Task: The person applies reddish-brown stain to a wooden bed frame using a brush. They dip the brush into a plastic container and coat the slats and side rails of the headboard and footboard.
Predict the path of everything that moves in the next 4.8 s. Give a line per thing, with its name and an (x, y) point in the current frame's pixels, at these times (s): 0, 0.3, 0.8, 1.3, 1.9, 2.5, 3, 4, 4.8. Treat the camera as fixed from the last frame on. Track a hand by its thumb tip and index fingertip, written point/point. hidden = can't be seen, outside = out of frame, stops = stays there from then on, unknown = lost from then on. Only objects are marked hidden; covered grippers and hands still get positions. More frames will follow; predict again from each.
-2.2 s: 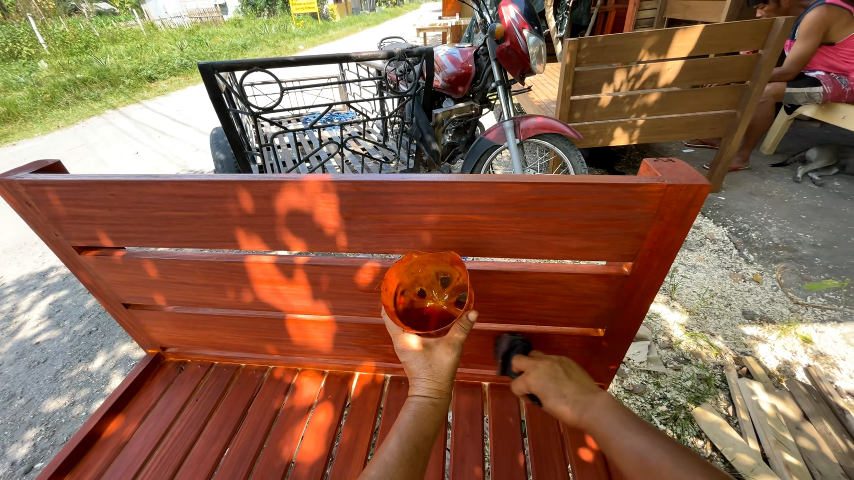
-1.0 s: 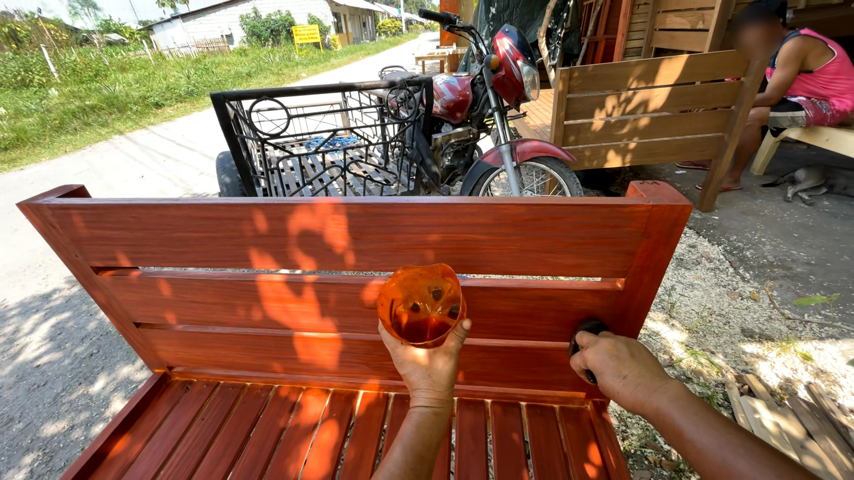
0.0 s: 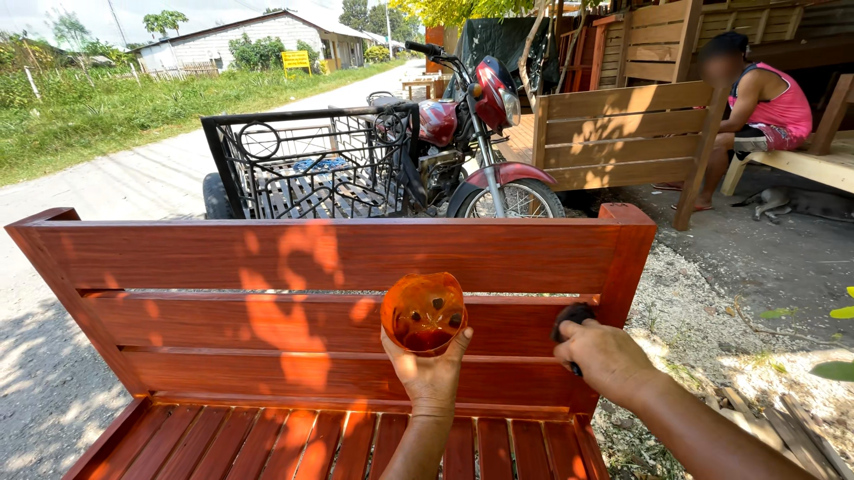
orange-stained plastic container: (423, 315) (394, 319) (425, 315) (379, 324) (427, 312) (432, 309) (409, 315) (432, 310) (399, 322)
black cloth-wrapped paintbrush: (572, 333) (472, 334) (595, 305) (466, 303) (537, 281) (576, 261) (502, 247) (576, 264) (506, 283)
left hand: (470, 331)/(402, 308) (439, 330)/(372, 314) (471, 330)/(401, 309) (423, 334)/(353, 320) (472, 326)/(398, 308) (480, 323)/(401, 306) (454, 326)/(379, 311) (478, 323)/(400, 308) (443, 332)/(370, 323)
right hand: (577, 362)/(571, 368) (484, 363)/(480, 372) (596, 335)/(590, 345) (480, 336)/(479, 343) (549, 310)/(541, 317) (602, 301)/(591, 298) (506, 277)/(506, 285) (576, 301)/(563, 301) (518, 319)/(521, 326)

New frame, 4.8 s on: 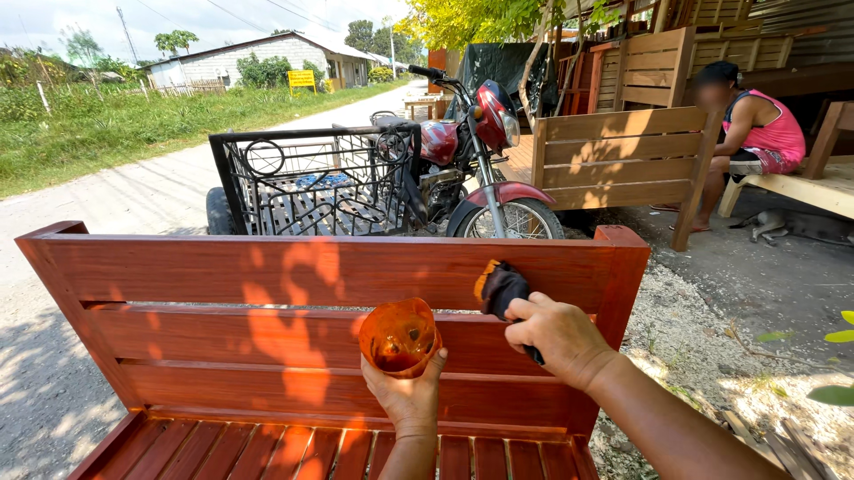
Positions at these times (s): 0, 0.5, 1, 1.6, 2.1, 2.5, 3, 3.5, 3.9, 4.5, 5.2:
orange-stained plastic container: (400, 339) (441, 333) (379, 338) (483, 338) (511, 348) (508, 339) (500, 337) (478, 349) (481, 374) (508, 369) (539, 355)
black cloth-wrapped paintbrush: (511, 301) (607, 319) (464, 327) (615, 341) (610, 396) (622, 332) (653, 246) (537, 290) (533, 327) (522, 367) (563, 354)
left hand: (445, 350)/(371, 340) (488, 348)/(412, 329) (424, 349)/(349, 339) (527, 358)/(451, 331) (553, 372)/(479, 336) (551, 365)/(476, 328) (540, 363)/(464, 327) (517, 372)/(443, 334) (509, 398)/(442, 349) (542, 397)/(472, 345) (581, 388)/(525, 339)
right hand: (523, 338)/(526, 345) (621, 356)/(611, 360) (481, 364)/(482, 370) (631, 384)/(625, 387) (622, 443)/(615, 435) (642, 366)/(628, 366) (659, 286)/(649, 281) (547, 318)/(549, 311) (551, 338)/(556, 328) (540, 379)/(531, 372) (588, 388)/(576, 377)

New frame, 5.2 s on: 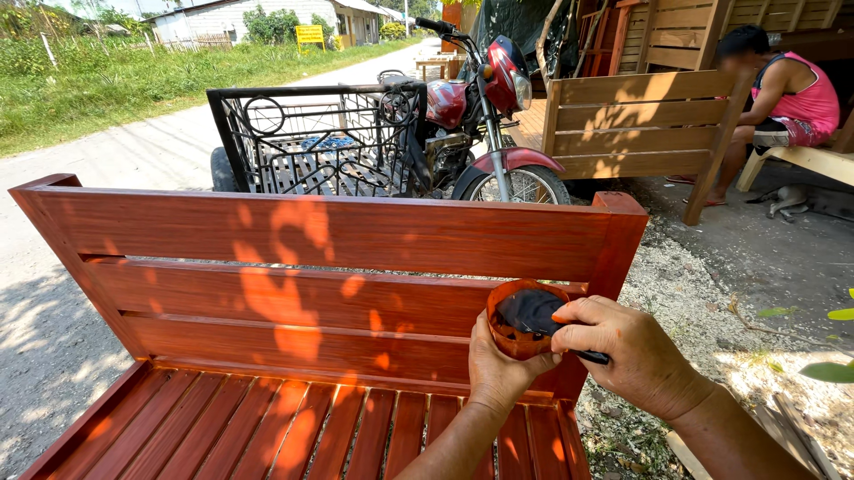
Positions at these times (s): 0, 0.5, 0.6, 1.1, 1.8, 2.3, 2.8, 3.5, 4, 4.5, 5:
orange-stained plastic container: (526, 321) (515, 311) (507, 309) (525, 308) (453, 302) (340, 310) (336, 311) (316, 322) (347, 319) (324, 323) (366, 318)
black cloth-wrapped paintbrush: (547, 320) (545, 308) (539, 305) (561, 307) (503, 297) (351, 263) (435, 251) (354, 260) (439, 271) (374, 275) (532, 289)
left hand: (565, 354)/(514, 305) (548, 344)/(497, 293) (539, 342)/(491, 291) (553, 345)/(492, 289) (488, 330)/(421, 293) (379, 321)/(313, 313) (370, 325)/(315, 311) (351, 334)/(292, 322) (379, 335)/(315, 321) (359, 337)/(300, 328) (398, 336)/(334, 321)
right hand: (569, 354)/(557, 343) (575, 332)/(570, 317) (570, 328)/(564, 312) (600, 319)/(606, 306) (529, 319)/(527, 290) (376, 280)/(383, 272) (457, 272)/(464, 264) (375, 278)/(382, 269) (459, 295)/(466, 281) (396, 295)/(404, 285) (553, 320)/(562, 312)

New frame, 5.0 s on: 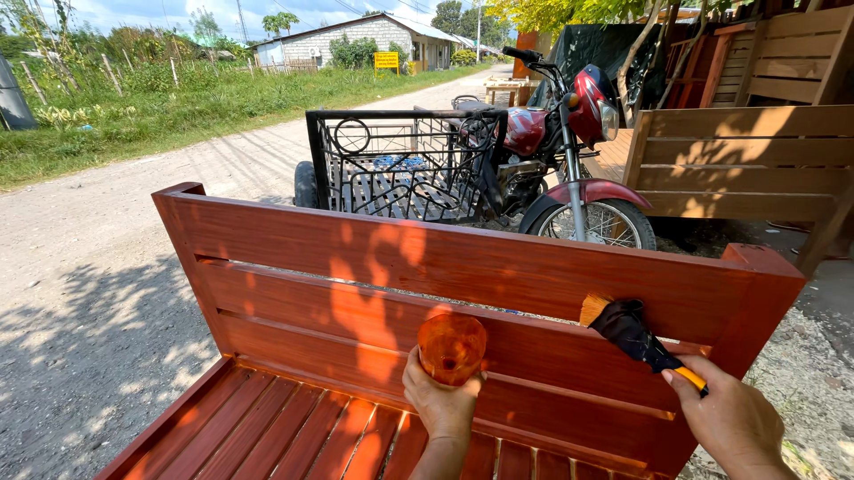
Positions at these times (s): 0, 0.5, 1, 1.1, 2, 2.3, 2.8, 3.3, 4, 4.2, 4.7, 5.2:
orange-stained plastic container: (451, 347) (462, 353) (433, 353) (439, 353) (411, 369) (385, 374) (375, 369) (391, 366) (513, 356) (568, 365) (569, 389) (574, 390)
black cloth-wrapped paintbrush: (640, 340) (700, 375) (501, 290) (551, 292) (528, 307) (516, 367) (444, 354) (461, 364) (667, 377) (733, 390) (652, 389) (594, 412)
left hand: (483, 372)/(417, 345) (497, 382)/(430, 352) (467, 381)/(399, 352) (472, 378)/(404, 350) (445, 395)/(378, 372) (419, 393)/(354, 379) (408, 384)/(344, 373) (427, 383)/(362, 369) (549, 383)/(475, 348) (609, 395)/(527, 351) (604, 432)/(530, 368) (614, 435)/(541, 364)
right hand: (669, 380)/(678, 372) (720, 425)/(731, 424) (522, 321)/(535, 317) (574, 324)/(585, 320) (547, 348)/(558, 337) (535, 394)/(541, 382) (464, 377)/(470, 369) (480, 389)/(488, 384) (698, 412)/(713, 413) (759, 418)/(776, 419) (699, 419)/(682, 384) (598, 415)/(600, 386)

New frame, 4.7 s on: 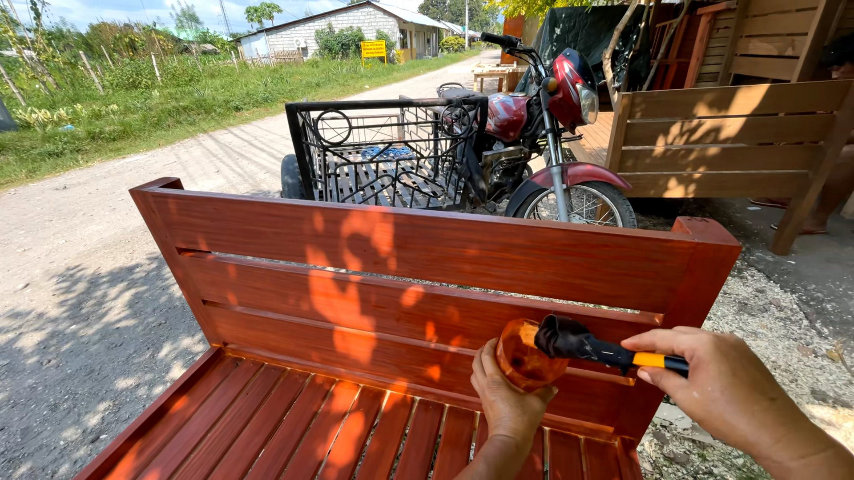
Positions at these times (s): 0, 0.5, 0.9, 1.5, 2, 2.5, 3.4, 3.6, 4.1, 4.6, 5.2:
orange-stained plastic container: (530, 355) (534, 355) (568, 357) (620, 356) (695, 313) (722, 282) (461, 273) (395, 291) (314, 348) (283, 363) (232, 403)
black cloth-wrapped paintbrush: (594, 348) (544, 370) (582, 365) (664, 362) (762, 328) (810, 291) (511, 250) (439, 264) (333, 330) (306, 339) (309, 364)
left hand: (560, 391)/(496, 338) (568, 393)/(505, 334) (598, 400)/(535, 333) (668, 390)/(603, 331) (750, 374)/(670, 290) (789, 330)/(684, 263) (510, 297)/(437, 261) (439, 308)/(364, 276) (358, 356)/(277, 339) (324, 374)/(247, 366) (266, 411)/(201, 393)
right hand: (631, 370)/(620, 342) (547, 372)/(549, 348) (577, 383)/(577, 358) (673, 396)/(651, 366) (773, 376)/(756, 343) (825, 337)/(800, 310) (532, 278)/(509, 267) (458, 283)/(433, 276) (347, 352)/(326, 334) (325, 358)/(306, 355) (329, 349)/(322, 341)

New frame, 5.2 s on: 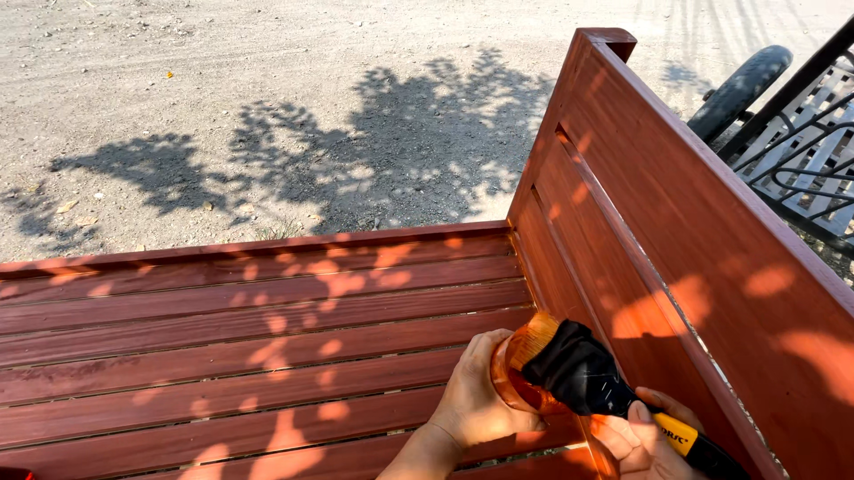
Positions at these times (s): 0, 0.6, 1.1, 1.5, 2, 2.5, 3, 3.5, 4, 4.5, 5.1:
orange-stained plastic container: (526, 375) (467, 312) (456, 307) (453, 303) (459, 311) (462, 361) (474, 404) (471, 370) (448, 329) (446, 325) (454, 363)
black cloth-wrapped paintbrush: (607, 391) (554, 303) (503, 248) (496, 252) (528, 291) (559, 369) (576, 444) (534, 346) (499, 263) (495, 253) (548, 384)
left hand: (542, 422)/(514, 334) (485, 343)/(438, 296) (476, 332)/(432, 287) (472, 331)/(431, 285) (477, 341)/(435, 293) (481, 396)/(437, 335) (493, 450)/(447, 376) (491, 404)/(448, 342) (465, 356)/(428, 308) (462, 350)/(425, 305) (472, 402)/(428, 336)
right hand: (641, 406)/(643, 389) (551, 320)/(558, 310) (499, 272)/(494, 259) (492, 274)/(486, 260) (505, 319)/(510, 304) (540, 395)/(544, 387) (550, 463)/(548, 453) (517, 377)/(523, 376) (505, 272)/(494, 263) (492, 279)/(483, 263) (529, 413)/(530, 399)

